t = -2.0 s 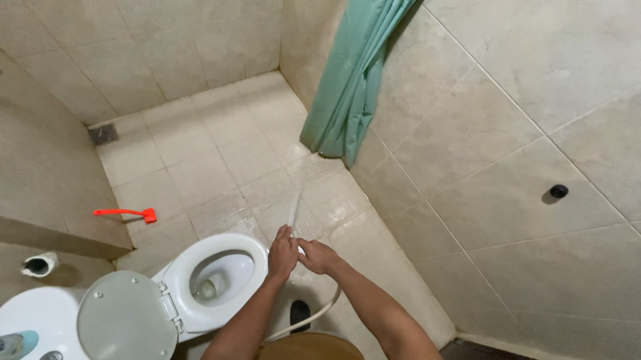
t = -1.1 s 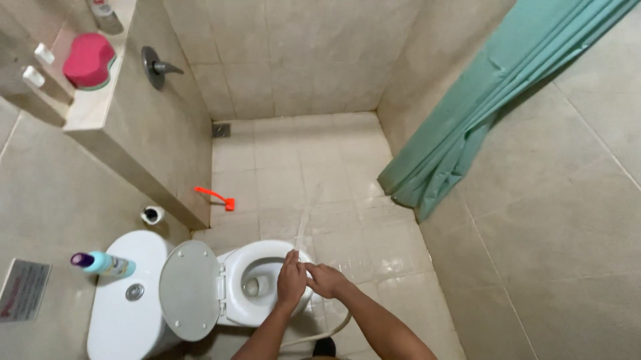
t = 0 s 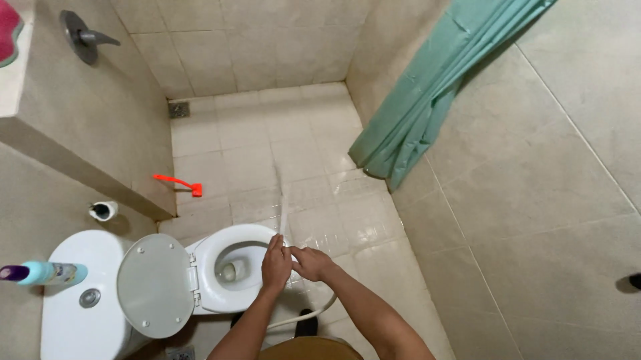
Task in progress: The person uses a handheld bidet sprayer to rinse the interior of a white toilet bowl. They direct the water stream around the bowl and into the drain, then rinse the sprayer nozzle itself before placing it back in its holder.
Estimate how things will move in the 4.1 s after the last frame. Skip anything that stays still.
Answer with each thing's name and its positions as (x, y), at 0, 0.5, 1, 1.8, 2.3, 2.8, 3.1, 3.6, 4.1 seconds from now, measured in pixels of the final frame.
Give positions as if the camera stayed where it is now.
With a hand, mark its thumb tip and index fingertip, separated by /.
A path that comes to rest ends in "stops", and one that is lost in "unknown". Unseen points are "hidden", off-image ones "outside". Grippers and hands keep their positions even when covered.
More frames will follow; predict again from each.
white handheld bidet sprayer with hose: (288, 251) (315, 256) (328, 257) (332, 255) (320, 257) (294, 258) (275, 259) (249, 263) (238, 268)
left hand: (283, 246)/(281, 236) (312, 246)/(312, 236) (325, 248)/(324, 237) (331, 248)/(330, 235) (315, 249)/(315, 240) (290, 252)/(286, 243) (271, 253)/(267, 243) (245, 260)/(241, 250) (235, 266)/(227, 256)
right hand: (290, 263)/(289, 251) (317, 265)/(316, 252) (328, 266)/(328, 251) (330, 264)/(333, 250) (318, 267)/(319, 253) (295, 269)/(292, 255) (278, 269)/(275, 257) (253, 275)/(251, 264) (243, 281)/(242, 270)

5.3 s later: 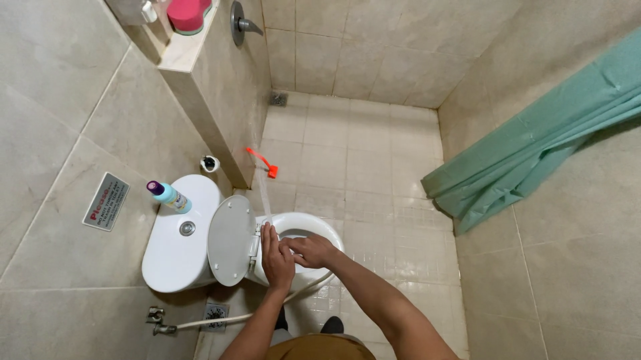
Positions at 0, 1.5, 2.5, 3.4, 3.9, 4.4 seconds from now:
white handheld bidet sprayer with hose: (279, 241) (250, 228) (256, 223) (267, 220) (270, 218) (283, 217)
left hand: (279, 242)/(272, 225) (249, 228)/(243, 212) (256, 225)/(251, 208) (265, 221)/(261, 203) (271, 219)/(266, 202) (282, 217)/(278, 200)
right hand: (291, 256)/(282, 245) (264, 245)/(255, 230) (268, 240)/(262, 225) (277, 237)/(271, 222) (281, 236)/(275, 221) (292, 234)/(287, 218)

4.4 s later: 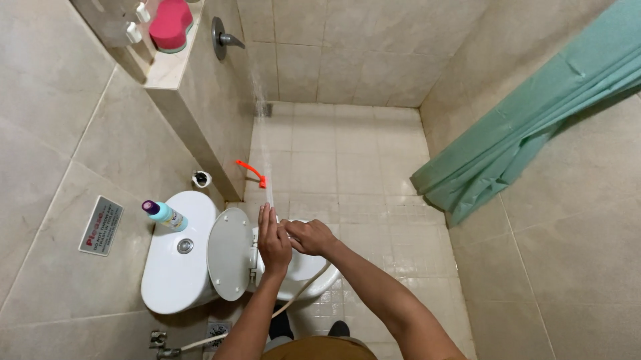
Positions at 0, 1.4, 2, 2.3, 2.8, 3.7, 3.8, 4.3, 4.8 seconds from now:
white handheld bidet sprayer with hose: (278, 224) (332, 223) (355, 229) (366, 233) (394, 244) (401, 268) (404, 271) (399, 278) (392, 282)
left hand: (277, 224)/(272, 208) (332, 224)/(330, 207) (355, 231)/(354, 214) (365, 235)/(365, 217) (395, 244)/(396, 226) (401, 262)/(403, 247) (404, 265)/(408, 250) (398, 271)/(399, 258) (391, 273)/(390, 263)
right hand: (288, 241)/(282, 224) (335, 242)/(334, 226) (356, 248)/(356, 231) (365, 252)/(366, 236) (390, 259)/(393, 243) (396, 280)/(400, 262) (397, 281)/(403, 264) (395, 288)/(399, 274) (391, 290)/(393, 278)

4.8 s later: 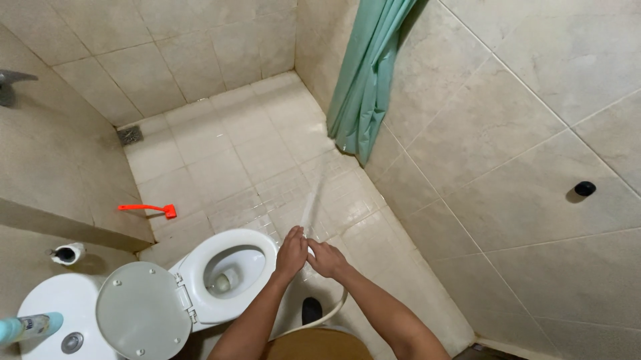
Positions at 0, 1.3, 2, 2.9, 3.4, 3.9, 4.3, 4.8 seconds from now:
white handheld bidet sprayer with hose: (306, 244) (267, 258) (258, 259) (220, 274) (213, 274) (204, 286) (200, 287) (200, 281)
left hand: (303, 237)/(301, 228) (260, 253)/(255, 247) (251, 254)/(246, 249) (214, 270)/(208, 264) (210, 273)/(203, 265) (198, 285)/(192, 278) (193, 287)/(187, 281) (195, 281)/(190, 274)
right hand: (306, 253)/(305, 240) (267, 266)/(264, 257) (258, 268)/(257, 260) (223, 281)/(219, 273) (219, 284)/(215, 277) (207, 295)/(205, 289) (205, 294)/(199, 291) (206, 290)/(204, 286)

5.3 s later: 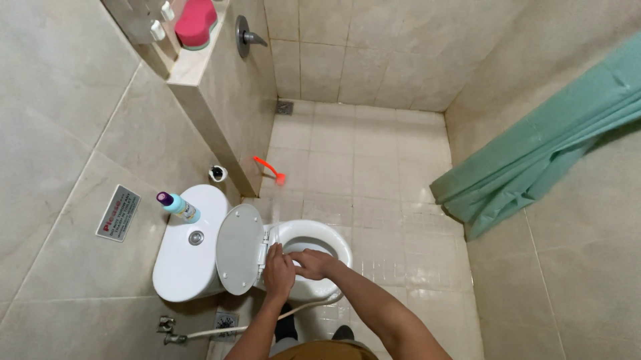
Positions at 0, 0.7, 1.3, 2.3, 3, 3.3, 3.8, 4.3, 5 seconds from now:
white handheld bidet sprayer with hose: (287, 257) (292, 260) (318, 239) (256, 183) (305, 143) (296, 142) (285, 140) (282, 153) (295, 157)
left hand: (284, 255)/(280, 245) (288, 257)/(284, 247) (320, 239)/(313, 223) (263, 186)/(240, 168) (319, 142)/(296, 124) (309, 141)/(285, 125) (292, 142)/(267, 129) (284, 150)/(265, 144) (295, 156)/(278, 147)
right hand: (292, 270)/(286, 261) (295, 271)/(292, 264) (317, 254)/(316, 241) (267, 193)/(256, 186) (308, 160)/(295, 153) (304, 150)/(291, 151) (300, 147)/(288, 141) (301, 165)/(290, 155) (312, 170)/(301, 158)

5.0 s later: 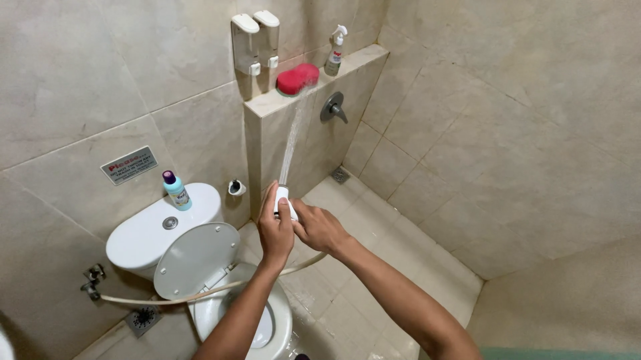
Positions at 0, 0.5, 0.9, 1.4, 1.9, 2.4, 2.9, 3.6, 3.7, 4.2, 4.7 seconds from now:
white handheld bidet sprayer with hose: (283, 201) (282, 204) (276, 205) (267, 209) (292, 202) (297, 202) (305, 202) (305, 209) (303, 210) (296, 219) (293, 220)
left hand: (282, 199)/(276, 184) (280, 203)/(275, 185) (274, 205)/(270, 188) (264, 209)/(259, 192) (290, 202)/(287, 183) (296, 203)/(293, 185) (305, 202)/(303, 184) (307, 207)/(305, 190) (304, 209)/(302, 192) (295, 217)/(292, 202) (291, 218)/(289, 204)
right hand: (289, 221)/(290, 206) (288, 224)/(288, 206) (283, 227)/(283, 209) (274, 232)/(273, 211) (295, 223)/(295, 201) (301, 225)/(300, 203) (305, 225)/(308, 205) (308, 228)/(309, 207) (306, 231)/(306, 209) (299, 239)/(298, 217) (296, 241)/(295, 220)

